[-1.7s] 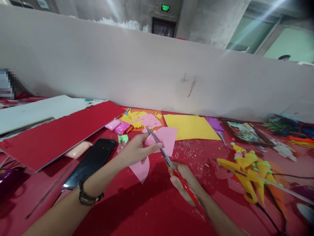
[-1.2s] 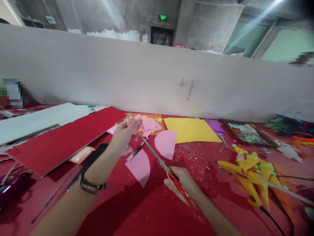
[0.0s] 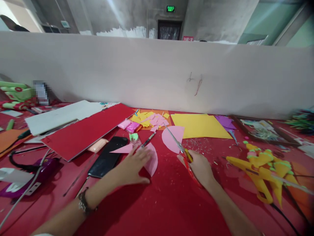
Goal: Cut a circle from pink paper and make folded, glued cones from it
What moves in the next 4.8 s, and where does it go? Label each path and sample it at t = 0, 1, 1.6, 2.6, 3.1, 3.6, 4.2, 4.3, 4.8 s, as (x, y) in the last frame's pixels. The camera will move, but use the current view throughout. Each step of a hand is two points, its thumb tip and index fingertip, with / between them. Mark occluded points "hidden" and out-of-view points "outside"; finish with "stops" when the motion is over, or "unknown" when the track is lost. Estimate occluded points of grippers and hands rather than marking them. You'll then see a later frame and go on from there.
scissors with red and yellow handles: (183, 150) (176, 141) (178, 142) stops
pink paper sector for a cone: (150, 159) (155, 170) (164, 170) (172, 184) (171, 186) (171, 183) stops
left hand: (148, 181)/(153, 154) (151, 175)/(157, 161) (158, 173)/(163, 157) (161, 194)/(167, 191) (167, 200)/(169, 194) (169, 193)/(167, 190) (169, 192)/(164, 191) (169, 191)/(164, 191) (172, 195)/(172, 192)
right hand: (181, 157)/(187, 161) (177, 147)/(180, 143) (172, 169)/(169, 172) (185, 202)/(182, 202) (188, 200)/(185, 201) (188, 198)/(188, 201) (185, 196)/(186, 200) stops

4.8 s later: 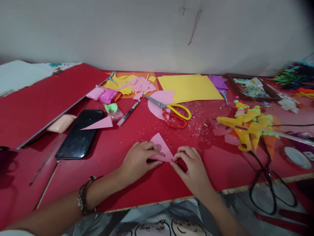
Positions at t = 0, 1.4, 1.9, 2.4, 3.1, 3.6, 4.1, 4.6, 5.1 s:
pink paper sector for a cone: (160, 149) (161, 149) (161, 149) (161, 149) (155, 147) (155, 148) (153, 147) (156, 161) (160, 155)
left hand: (161, 160)/(162, 158) (161, 157)/(152, 159) (160, 157)/(152, 157) (160, 156)/(152, 157) (152, 153)/(144, 157) (145, 153)/(146, 141) (143, 156)/(150, 138) (149, 156)/(159, 158) (153, 170)/(152, 167)
right hand: (174, 160)/(175, 162) (174, 161)/(175, 162) (174, 159)/(175, 161) (178, 160)/(174, 154) (175, 167)/(163, 161) (171, 168)/(163, 160) (165, 156)/(161, 154) (167, 166)/(162, 166) (163, 167)/(161, 165)

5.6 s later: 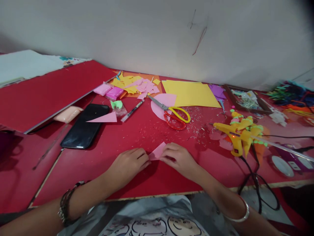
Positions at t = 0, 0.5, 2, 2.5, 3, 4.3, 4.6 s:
pink paper sector for a cone: (158, 153) (158, 152) (160, 144) (159, 145) (160, 146) (165, 143) (165, 143)
left hand: (149, 161)/(145, 162) (150, 158)/(141, 160) (144, 178)/(159, 153) (134, 182)/(151, 154) (135, 172)/(149, 160) (157, 157)/(164, 149) (159, 158)/(164, 148)
right hand: (161, 158)/(162, 160) (160, 154)/(167, 157) (164, 172)/(160, 149) (170, 167)/(166, 149) (172, 164)/(169, 147) (214, 145)/(212, 145) (233, 143)/(240, 141)

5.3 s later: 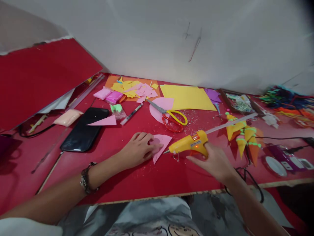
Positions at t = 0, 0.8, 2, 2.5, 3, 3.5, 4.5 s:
yellow hot glue gun: (191, 144) (177, 148) (178, 146) (182, 141) (186, 138) (191, 133) (190, 137)
right hand: (188, 154)/(197, 150) (183, 154)/(183, 148) (187, 153)/(186, 149) (191, 149)/(191, 147) (195, 145)/(196, 145) (198, 141)/(200, 140) (196, 144)/(198, 145)

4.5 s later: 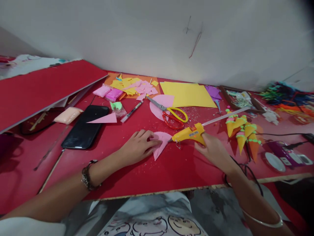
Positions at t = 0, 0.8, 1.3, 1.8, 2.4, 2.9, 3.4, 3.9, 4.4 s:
pink paper sector for a cone: (161, 142) (161, 143) (160, 143) (160, 146) (161, 136) (157, 139) (160, 146) (160, 145) (165, 127)
yellow hot glue gun: (191, 134) (193, 132) (213, 128) stops
left hand: (156, 148)/(162, 143) (156, 147)/(162, 143) (155, 141)/(156, 130) (155, 141)/(151, 141) (153, 129)/(152, 131) (154, 132)/(152, 136) (155, 137)/(155, 144) (156, 135)/(157, 142) (156, 134)/(155, 135)
right hand: (196, 142)/(198, 142) (200, 139)/(200, 139) (211, 136)/(212, 135) unknown

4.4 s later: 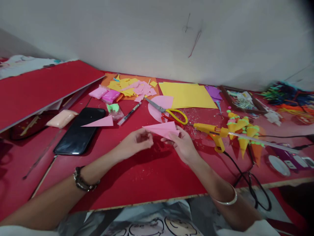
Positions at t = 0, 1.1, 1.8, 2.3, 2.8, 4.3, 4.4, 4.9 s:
pink paper sector for a cone: (163, 130) (155, 136) (160, 136) (161, 135) (159, 135) (161, 132) stops
left hand: (153, 138)/(153, 139) (154, 137)/(152, 150) (148, 133)/(148, 151) (144, 132)/(147, 146) (145, 132)/(148, 147) (145, 132)/(145, 140) (145, 132)/(145, 138) (145, 131)/(145, 133)
right hand: (167, 133)/(167, 130) (162, 138)/(165, 144) (163, 139)/(163, 142) (166, 138)/(165, 140) (164, 140)/(164, 142) (164, 136)/(165, 140) stops

